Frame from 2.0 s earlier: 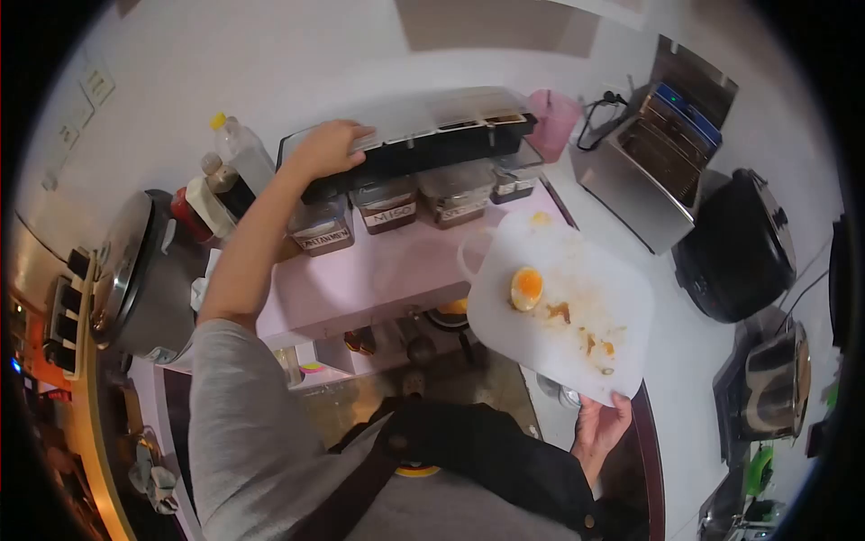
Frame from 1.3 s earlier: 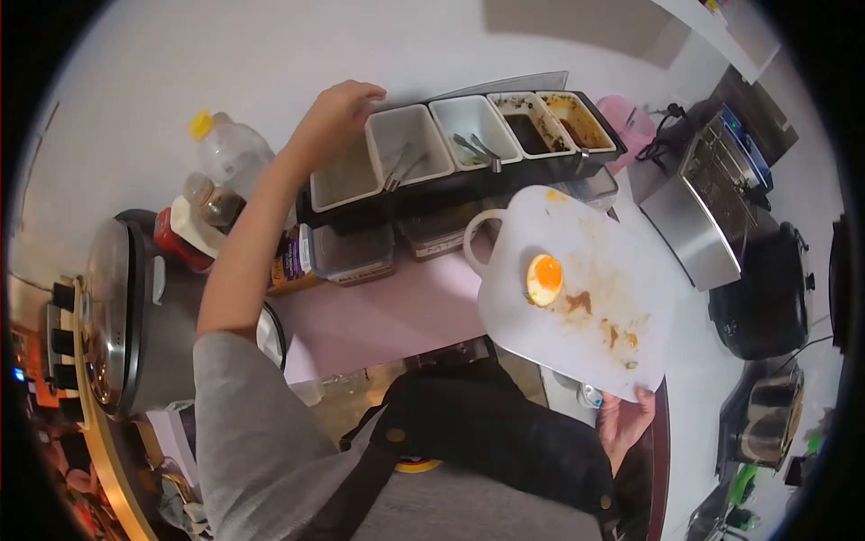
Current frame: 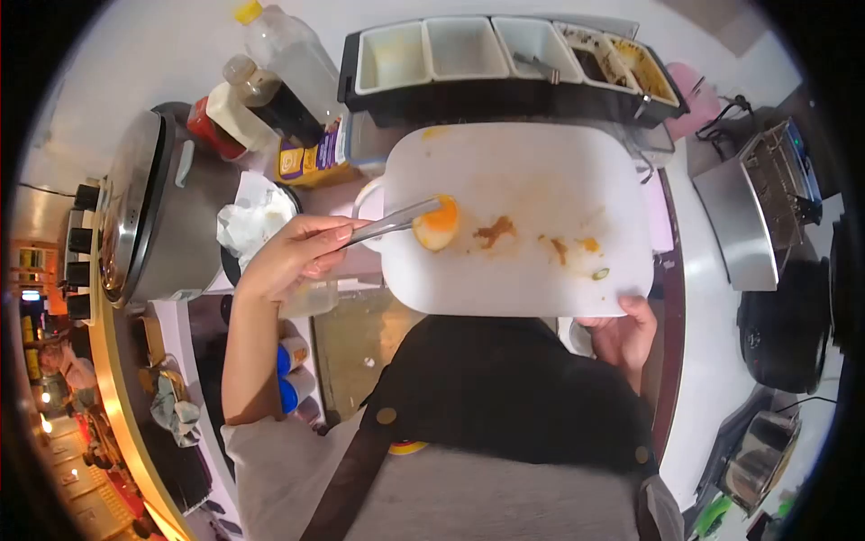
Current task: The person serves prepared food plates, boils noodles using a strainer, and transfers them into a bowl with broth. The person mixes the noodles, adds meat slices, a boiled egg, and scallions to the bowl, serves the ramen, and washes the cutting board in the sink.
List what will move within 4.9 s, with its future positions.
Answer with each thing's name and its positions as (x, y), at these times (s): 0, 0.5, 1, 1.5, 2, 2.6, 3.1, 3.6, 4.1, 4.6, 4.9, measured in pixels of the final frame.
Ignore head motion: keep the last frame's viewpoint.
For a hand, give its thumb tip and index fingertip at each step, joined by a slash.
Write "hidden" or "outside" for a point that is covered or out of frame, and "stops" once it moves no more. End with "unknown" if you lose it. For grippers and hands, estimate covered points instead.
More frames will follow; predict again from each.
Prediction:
white cutting board: (516, 220) (539, 221) (566, 213) (608, 236) (612, 246) (611, 258) (610, 254) (614, 261) (626, 402) (616, 516) (627, 519)
boiled egg half: (437, 222) (404, 70) (404, 74) (404, 74) hidden hidden hidden hidden hidden hidden hidden
small metal tongs: (392, 222) (372, 63) (572, 197) (605, 211) (627, 223) (613, 232) (611, 236) (621, 239) (643, 398) (631, 513) (637, 515)
clear condiment caddy lid: (520, 16) (520, 16) (520, 16) (554, 21) (554, 5) (517, 8) (542, 12) (557, 30) (586, 23) hidden hidden
left hand: (344, 230)/(367, 223) (344, 59)/(343, 68) (545, 205)/(555, 176) (526, 15)/(522, 14) (543, 23)/(538, 23) (519, 5)/(514, 3) (562, 17)/(558, 17) (560, 45)/(552, 46) (592, 53)/(590, 46) (667, 503)/(678, 502) (664, 505)/(661, 500)
right hand: (628, 295)/(603, 256) (635, 321)/(619, 270) (645, 324)/(638, 273) (637, 353)/(653, 315) (615, 330)/(637, 312) (604, 349)/(626, 330) (610, 348)/(621, 326) (604, 351)/(617, 329) (585, 471)/(606, 457) outside outside

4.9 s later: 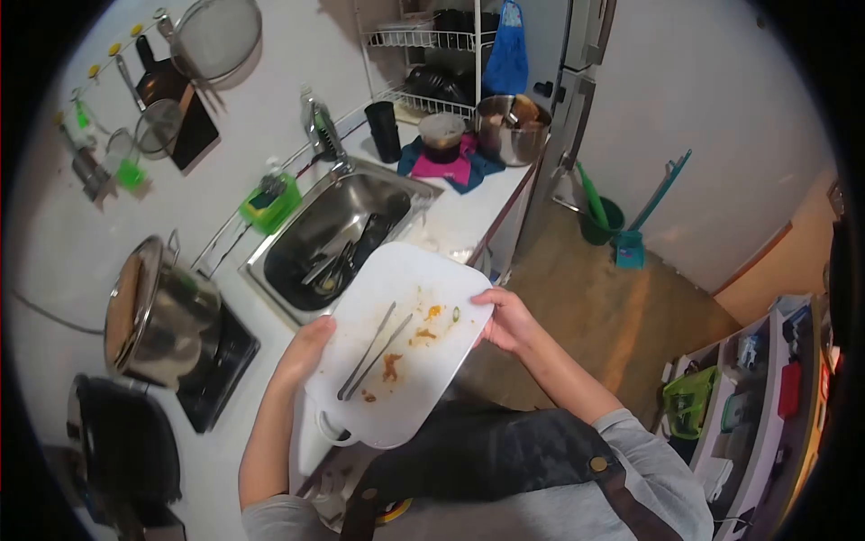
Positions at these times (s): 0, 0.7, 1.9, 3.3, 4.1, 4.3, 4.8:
white cutting board: (396, 342) (344, 269) (355, 249) stops
small metal tongs: (373, 353) (333, 263) hidden hidden hidden hidden hidden
steel pot of braised meat: (512, 128) (512, 128) (509, 121) outside (189, 535) stops
left hand: (325, 321)/(332, 318) (307, 262)/(313, 266) (528, 152)/(474, 116) outside outside outside (521, 350)/(517, 303)
right hand: (479, 293)/(451, 291) (552, 135)/(551, 144) (545, 103)/(538, 117) (187, 514)/(194, 526) (278, 494)/(269, 482) (401, 483)/(407, 479) (626, 387)/(623, 381)

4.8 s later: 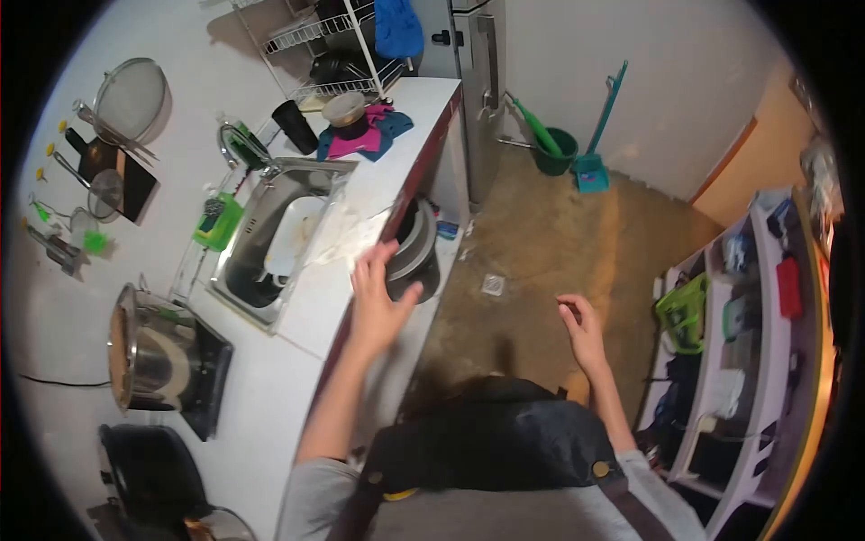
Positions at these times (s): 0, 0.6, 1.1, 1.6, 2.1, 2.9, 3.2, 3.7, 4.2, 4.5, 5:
round lidded plastic tub: (346, 115) (344, 114) (378, 91) (441, 76) stops
pink cloth: (357, 139) (357, 139) (357, 139) (357, 139) (361, 121) (285, 416) (256, 492) (276, 387) (222, 294) (223, 290) (289, 199)
left hand: (416, 288)/(395, 245) (360, 111)/(332, 97) (387, 92)/(374, 71) (450, 74)/(426, 57) (341, 118)/(337, 120) (245, 411)/(246, 438) (227, 482)/(229, 500) (274, 355)/(243, 368) (210, 275)/(193, 287) (206, 274)/(199, 281) (250, 191)/(259, 184)
right hand: (563, 307)/(560, 302) (566, 195)/(566, 196) (486, 119)/(485, 120) (475, 90)/(470, 91) (462, 114)/(458, 117) (315, 200)/(309, 205) (313, 213)/(311, 217) (280, 181)/(284, 184) (269, 181)/(270, 188) (258, 190)/(255, 201) (256, 192)/(257, 195)

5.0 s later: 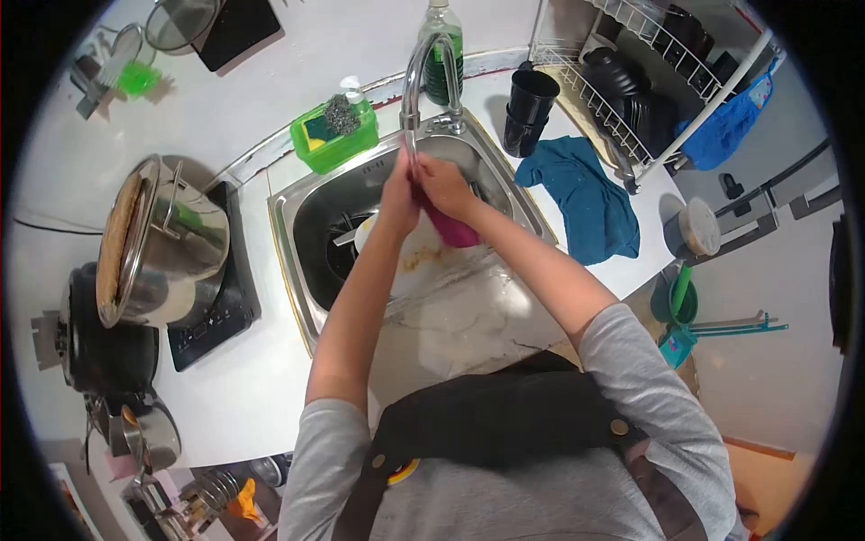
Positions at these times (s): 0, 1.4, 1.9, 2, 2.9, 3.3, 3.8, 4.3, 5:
pink cloth: (449, 220) (450, 196) (430, 226) (431, 219) (386, 219) (418, 180) (423, 206) (402, 191) (405, 188)
left hand: (404, 152)/(423, 148) (425, 170)/(426, 178) (418, 165)/(415, 187) (416, 169)/(418, 177) (386, 170)/(416, 173) (393, 145)/(407, 146) (431, 191)/(435, 187) (408, 175)/(416, 172) (440, 197)/(426, 200)
right hand: (411, 165)/(410, 165) (439, 141)/(440, 142) (416, 171)/(414, 182) (418, 160)/(421, 177) (401, 208)/(382, 201) (436, 180)/(431, 181) (405, 148)/(406, 145) (419, 158)/(413, 150) (386, 174)/(379, 171)

